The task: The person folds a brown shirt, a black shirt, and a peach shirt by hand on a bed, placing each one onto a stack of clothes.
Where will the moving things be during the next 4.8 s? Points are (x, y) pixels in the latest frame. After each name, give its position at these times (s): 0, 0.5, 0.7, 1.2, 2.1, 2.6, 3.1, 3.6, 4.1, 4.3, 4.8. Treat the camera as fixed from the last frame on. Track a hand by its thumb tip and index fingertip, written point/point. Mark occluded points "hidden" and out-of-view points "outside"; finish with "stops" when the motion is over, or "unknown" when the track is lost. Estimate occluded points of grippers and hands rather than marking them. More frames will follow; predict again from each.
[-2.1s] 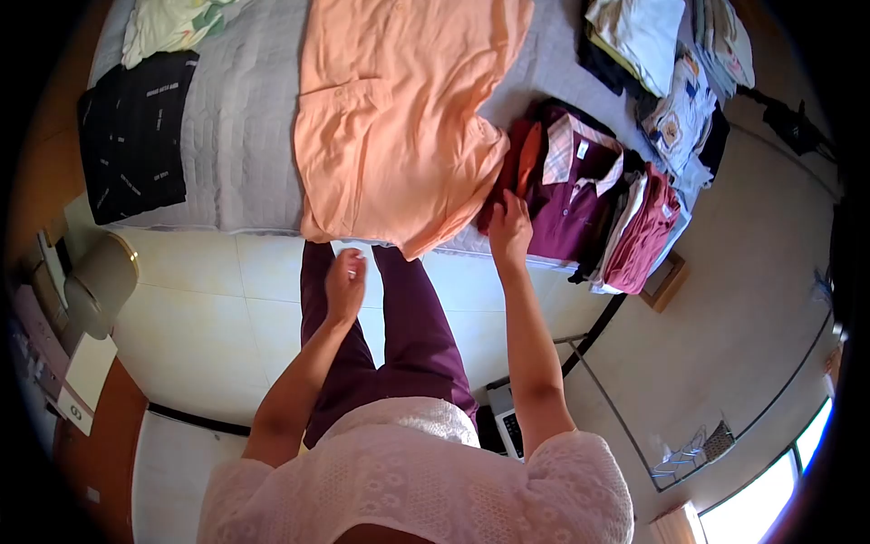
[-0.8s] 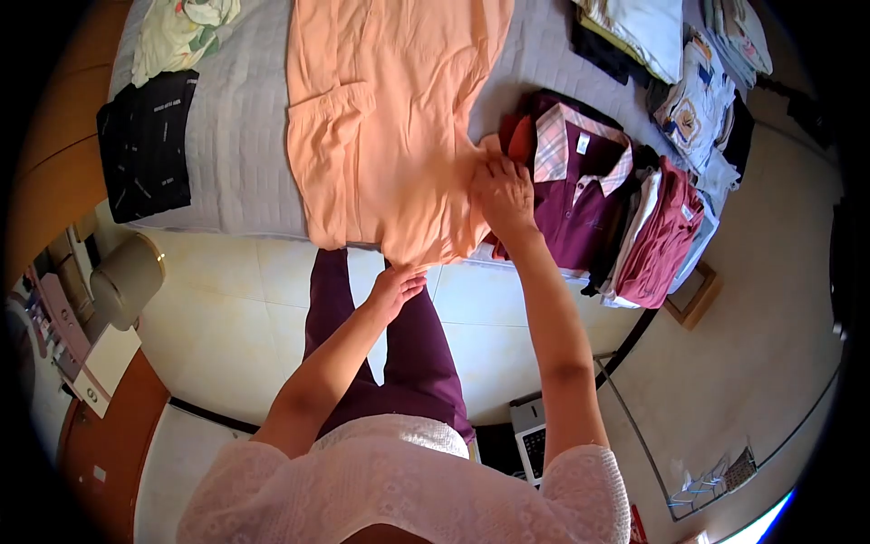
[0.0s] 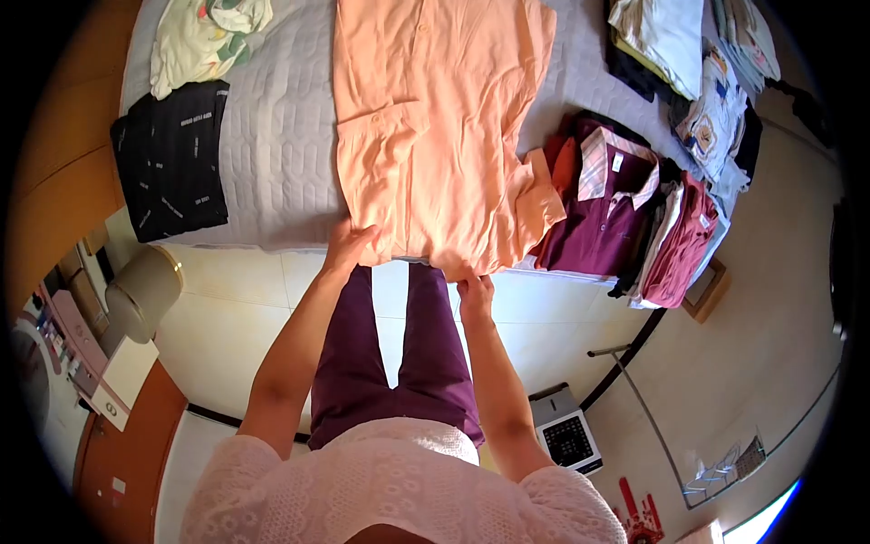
peach shirt: (438, 129) (416, 144) (419, 136) (420, 139) (424, 144) (400, 131) (398, 131) (386, 117) (385, 119) (384, 123) (384, 134)
left hand: (376, 224)/(374, 212) (324, 239)/(320, 229) (323, 257)/(297, 248) (400, 265)/(388, 248) (422, 283)/(426, 276) (348, 261)/(368, 260) (380, 235)/(385, 223) (373, 155)/(370, 143) (383, 134)/(381, 125) (383, 136)/(385, 127) (375, 142)/(374, 114)
right hand: (467, 260)/(466, 256) (428, 282)/(424, 282) (445, 281)/(451, 289) (545, 84)/(556, 81) (539, 79)/(535, 90) (472, 45)/(480, 32) (467, 208)/(475, 197) (441, 106)/(453, 86) (370, 253)/(386, 246) (406, 248)/(409, 246) (428, 251)/(436, 241)

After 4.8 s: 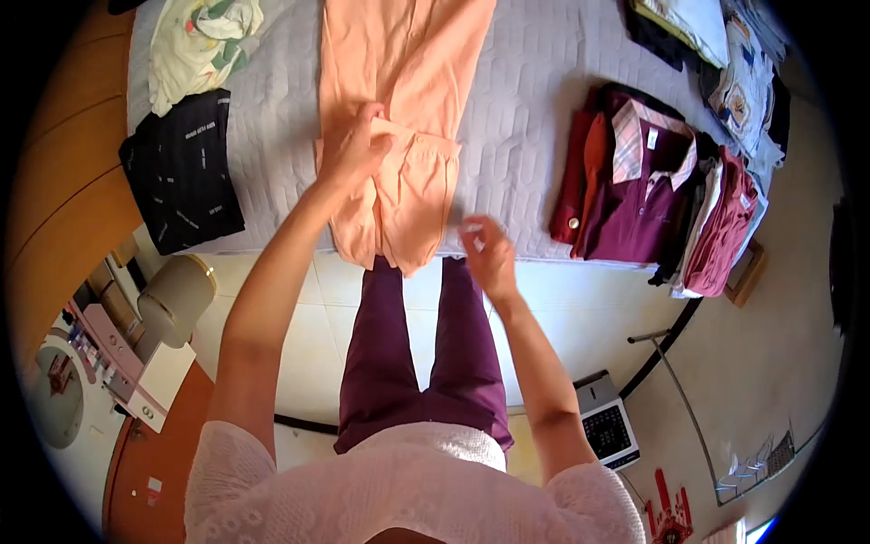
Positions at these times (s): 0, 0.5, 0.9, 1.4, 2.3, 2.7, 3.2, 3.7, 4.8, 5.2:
peach shirt: (397, 120) (389, 88) (381, 94) (383, 95) (390, 93) (380, 90) (385, 96) (391, 102) stops
left hand: (386, 129)/(381, 100) (388, 143)/(378, 113) (408, 186)/(396, 141) (367, 141)/(359, 121) (369, 193)/(353, 177) (355, 216)/(350, 204) (362, 217)/(356, 211) (368, 218)/(363, 205) (340, 177)/(340, 169) (359, 191)/(353, 171)
right hand: (454, 241)/(462, 230) outside outside (454, 99)/(458, 89) outside outside outside outside (408, 183)/(406, 167) (388, 156)/(381, 140)

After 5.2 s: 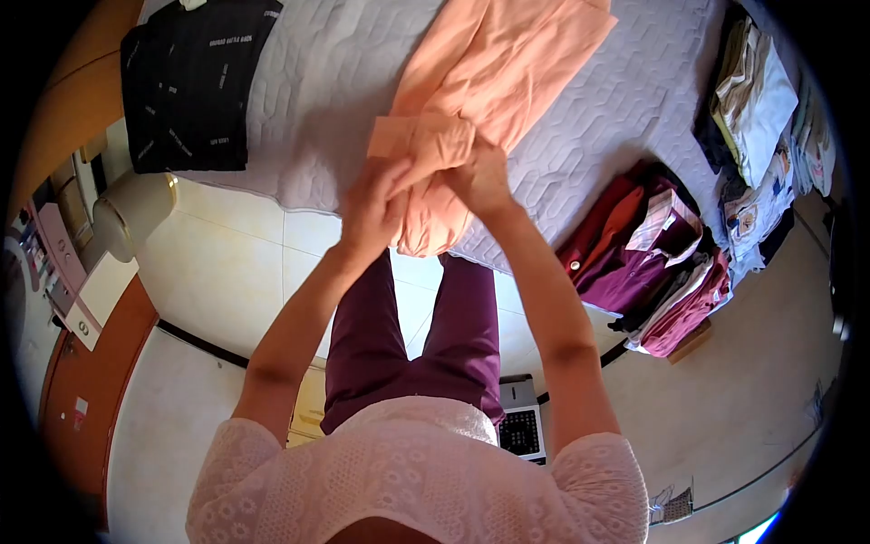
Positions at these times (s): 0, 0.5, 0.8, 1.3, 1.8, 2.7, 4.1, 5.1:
peach shirt: (469, 102) (466, 103) (460, 105) (461, 100) (456, 101) (425, 192) (460, 123) (461, 117)
left hand: (401, 179)/(406, 158) (370, 183)/(359, 167) (360, 174)/(354, 173) (380, 205)/(352, 185) (345, 190)/(350, 193) (341, 294)/(349, 303) (385, 120)/(399, 123) (426, 34)/(414, 34)
right hand: (439, 150)/(439, 132) (464, 161)/(462, 124) (452, 161)/(460, 120) outside (467, 222)/(466, 221) (421, 327)/(412, 321) (490, 181)/(484, 178) (541, 84)/(542, 94)

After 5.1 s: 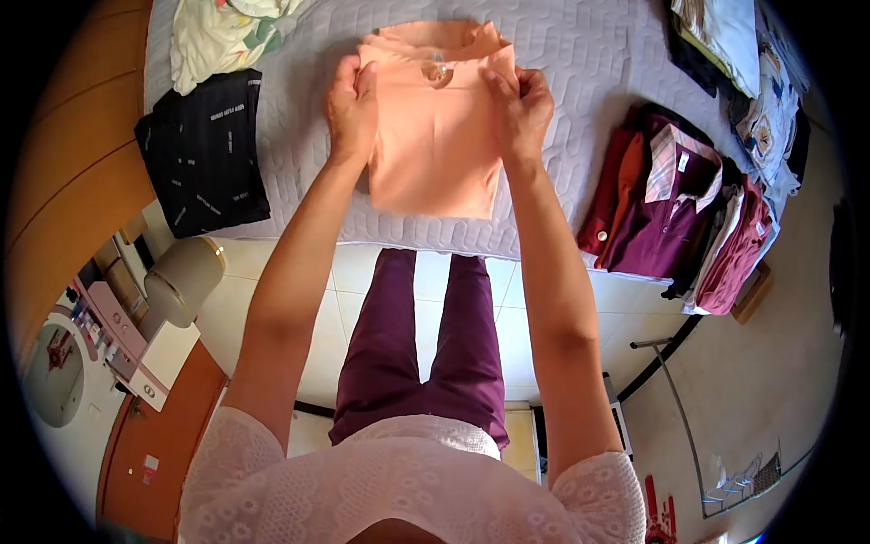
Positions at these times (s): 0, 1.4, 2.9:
peach shirt: (435, 122) (442, 127) (809, 159)
left hand: (377, 61)/(371, 64) (395, 169)/(364, 149) unknown
right hand: (493, 67)/(503, 77) (472, 181)/(490, 195) unknown

